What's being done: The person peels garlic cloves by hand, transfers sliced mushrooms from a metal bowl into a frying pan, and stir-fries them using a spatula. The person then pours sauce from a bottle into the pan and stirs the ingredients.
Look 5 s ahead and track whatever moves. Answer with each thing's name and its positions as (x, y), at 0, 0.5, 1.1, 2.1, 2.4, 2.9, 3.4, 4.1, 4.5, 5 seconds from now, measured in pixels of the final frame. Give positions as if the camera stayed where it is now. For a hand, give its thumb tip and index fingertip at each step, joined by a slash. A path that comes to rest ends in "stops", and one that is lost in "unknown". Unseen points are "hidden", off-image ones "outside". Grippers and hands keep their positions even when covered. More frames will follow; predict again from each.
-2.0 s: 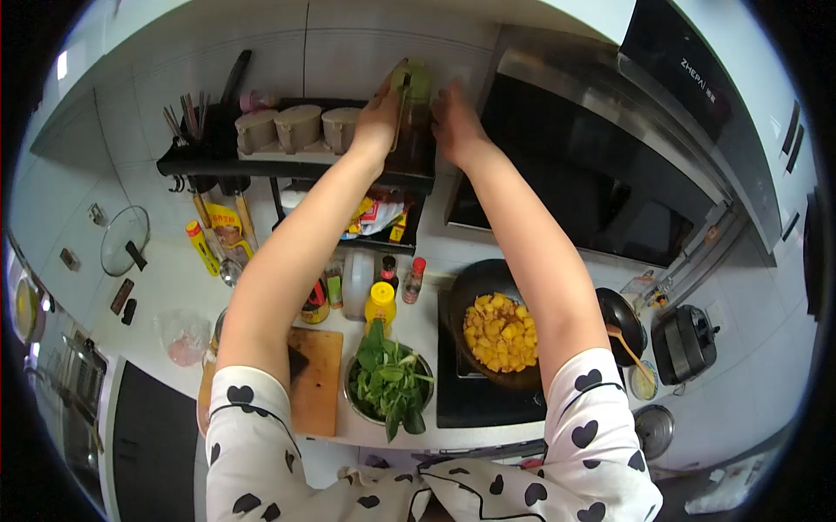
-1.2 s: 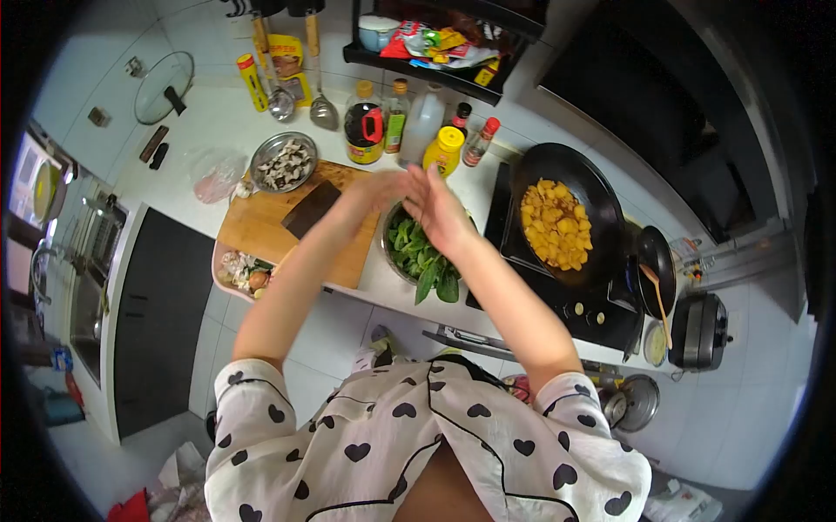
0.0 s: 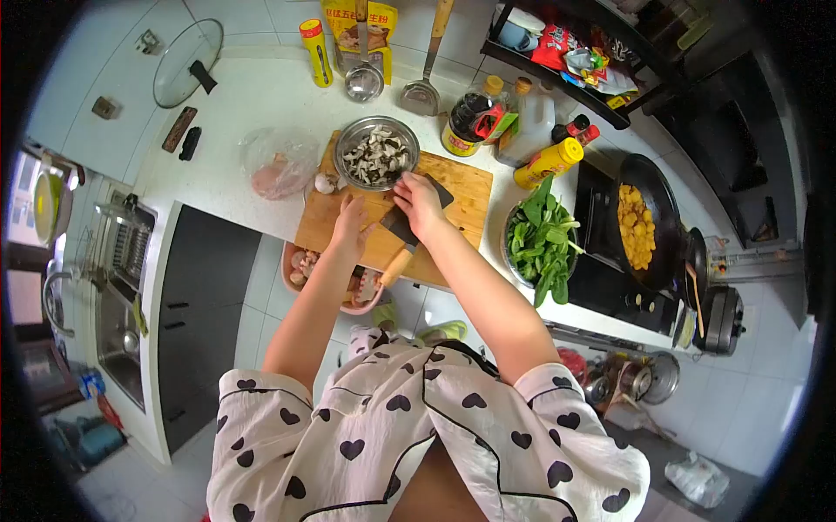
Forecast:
metal bowl of sliced mushrooms: (376, 153) (374, 152) (389, 166) (392, 158) stops
garlic bulb: (325, 183) (325, 183) (325, 183) (325, 183) (325, 183) (325, 183) (326, 183) (342, 221) (345, 220) (343, 231)
left hand: (356, 197)/(354, 194) (358, 180)/(364, 182) (372, 191)/(375, 192) (352, 212)/(354, 203) (337, 199)/(340, 192) (345, 192)/(350, 185) (331, 190)/(320, 172) (326, 210)/(331, 218) (338, 228)/(330, 227) (339, 236)/(328, 234)
right hand: (404, 172)/(403, 172) (398, 169)/(398, 177) (410, 186)/(409, 193) (393, 208)/(393, 200) (389, 194)/(382, 195) (380, 198)/(375, 197) (345, 206)/(341, 203) (344, 221)/(347, 222) (348, 224)/(346, 227) (349, 232)/(343, 242)

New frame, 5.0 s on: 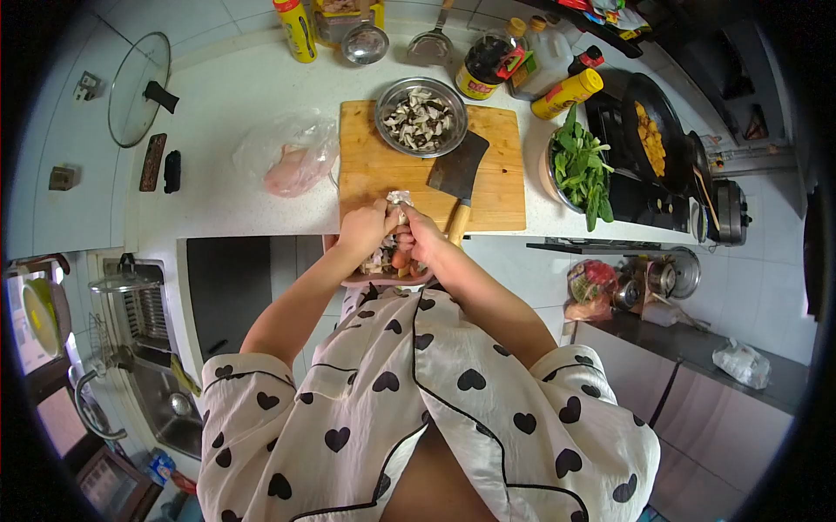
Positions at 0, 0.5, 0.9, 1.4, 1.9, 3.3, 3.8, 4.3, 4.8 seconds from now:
left hand: (398, 212)/(380, 213) (378, 194)/(384, 205) (397, 219)/(400, 198) (396, 219)/(389, 207) (376, 189)/(379, 189) (401, 212)/(395, 204) (372, 191)/(368, 186) (388, 213)/(385, 196) (400, 210)/(389, 196)
right hand: (402, 204)/(401, 216) (385, 196)/(385, 201) (393, 222)/(390, 208) (391, 226)/(396, 217) (390, 219)/(393, 208) (394, 227)/(396, 207) (397, 223)/(406, 206) (391, 222)/(393, 208) (398, 218)/(402, 202)

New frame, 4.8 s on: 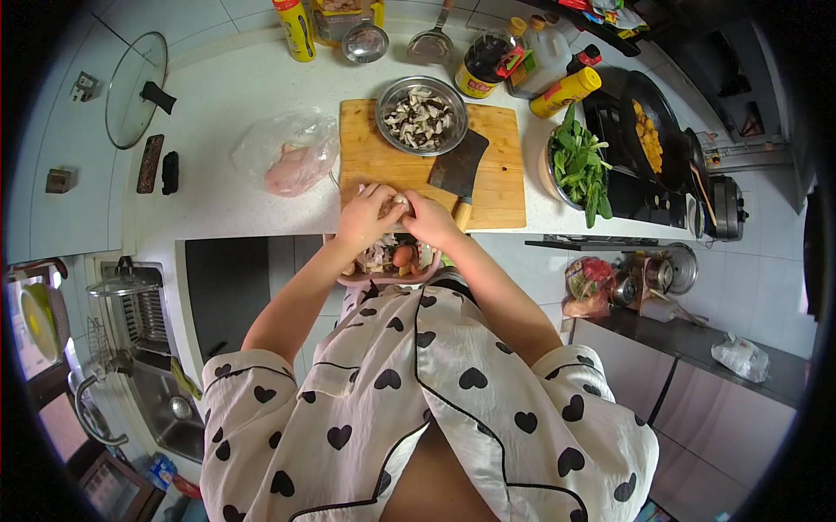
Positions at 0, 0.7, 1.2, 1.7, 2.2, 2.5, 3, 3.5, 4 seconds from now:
left hand: (403, 208)/(391, 194) (403, 204)/(393, 203) (397, 206)/(388, 204) (387, 193)/(387, 199) (389, 192)/(388, 178) (374, 181)/(366, 162) (390, 188)/(387, 175) (400, 206)/(388, 198) (396, 197)/(389, 197)
right hand: (400, 216)/(404, 201) (397, 212)/(404, 202) (392, 214)/(400, 205) (388, 207)/(398, 199) (390, 204)/(397, 192) (403, 202)/(414, 190) (399, 208)/(408, 193) (399, 206)/(404, 186) (397, 203)/(406, 184)

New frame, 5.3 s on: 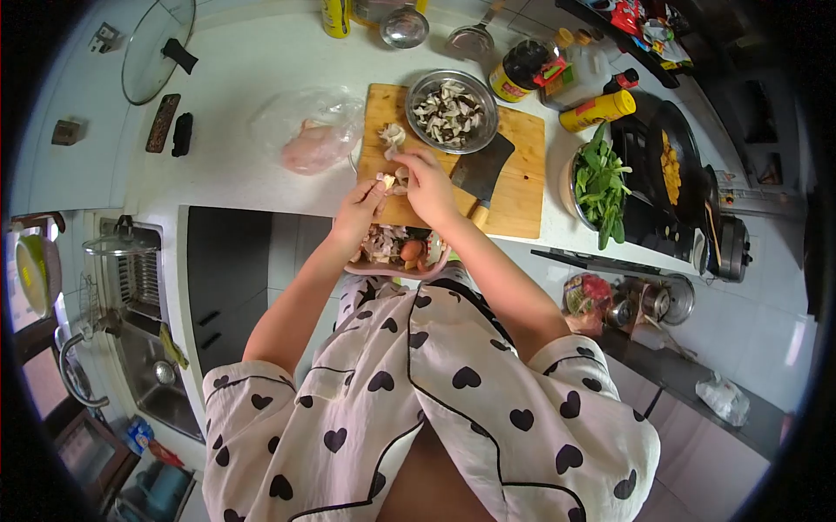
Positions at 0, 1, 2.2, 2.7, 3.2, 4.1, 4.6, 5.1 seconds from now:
small pale garlic clove: (387, 181) (408, 216) (412, 219) (418, 214) stops
left hand: (383, 184)/(389, 194) (407, 217)/(409, 219) (410, 221)/(410, 223) (409, 219)/(411, 215) (400, 222)/(396, 219) (409, 225)/(403, 220) (407, 214)/(407, 210) (408, 217)/(410, 215)
right hand: (409, 169)/(399, 157) (419, 222)/(414, 214) (420, 226)/(417, 219) (425, 217)/(421, 210) (422, 213)/(418, 209) (417, 218)/(417, 214) (421, 217)/(418, 208) (425, 215)/(420, 206)

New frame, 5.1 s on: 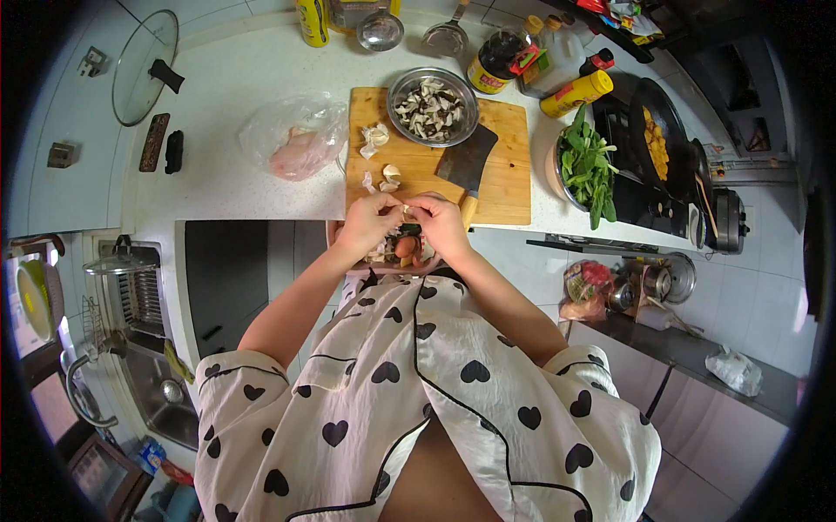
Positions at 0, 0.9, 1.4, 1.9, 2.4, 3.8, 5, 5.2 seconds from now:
small pale garlic clove: (405, 207) (428, 202) (442, 223) (440, 226) (420, 200) (426, 209) (420, 225) (425, 217)
left hand: (398, 211)/(399, 210) (397, 210)/(393, 204) (435, 226)/(429, 222) (432, 232)/(426, 228) (410, 206)/(411, 202) (409, 221)/(407, 217) (411, 230)/(409, 227) (402, 226)/(399, 223)
right hand: (414, 208)/(408, 200) (430, 205)/(426, 199) (447, 225)/(446, 217) (448, 230)/(444, 222) (426, 206)/(423, 195) (427, 216)/(420, 200) (427, 231)/(424, 220) (427, 224)/(423, 210)

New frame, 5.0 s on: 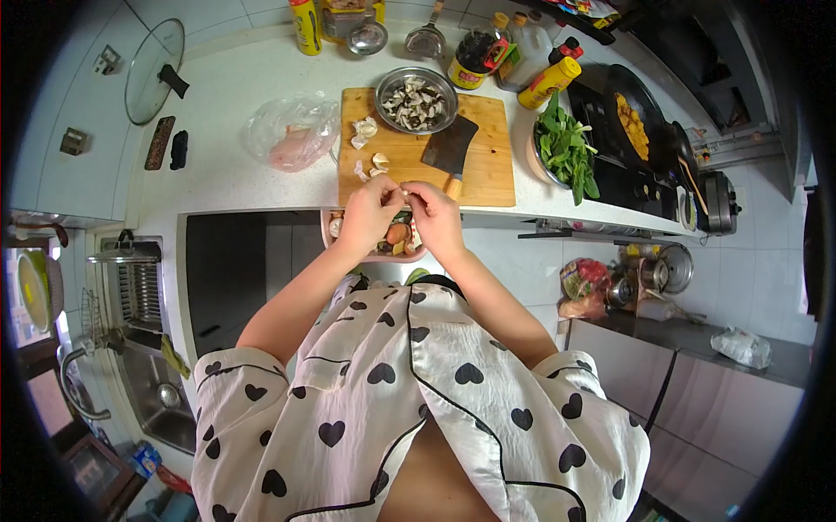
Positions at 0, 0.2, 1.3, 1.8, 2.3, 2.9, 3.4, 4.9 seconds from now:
small pale garlic clove: (405, 192) (409, 184) (414, 183) (401, 179) (401, 185) (401, 180) (400, 184) (385, 192)

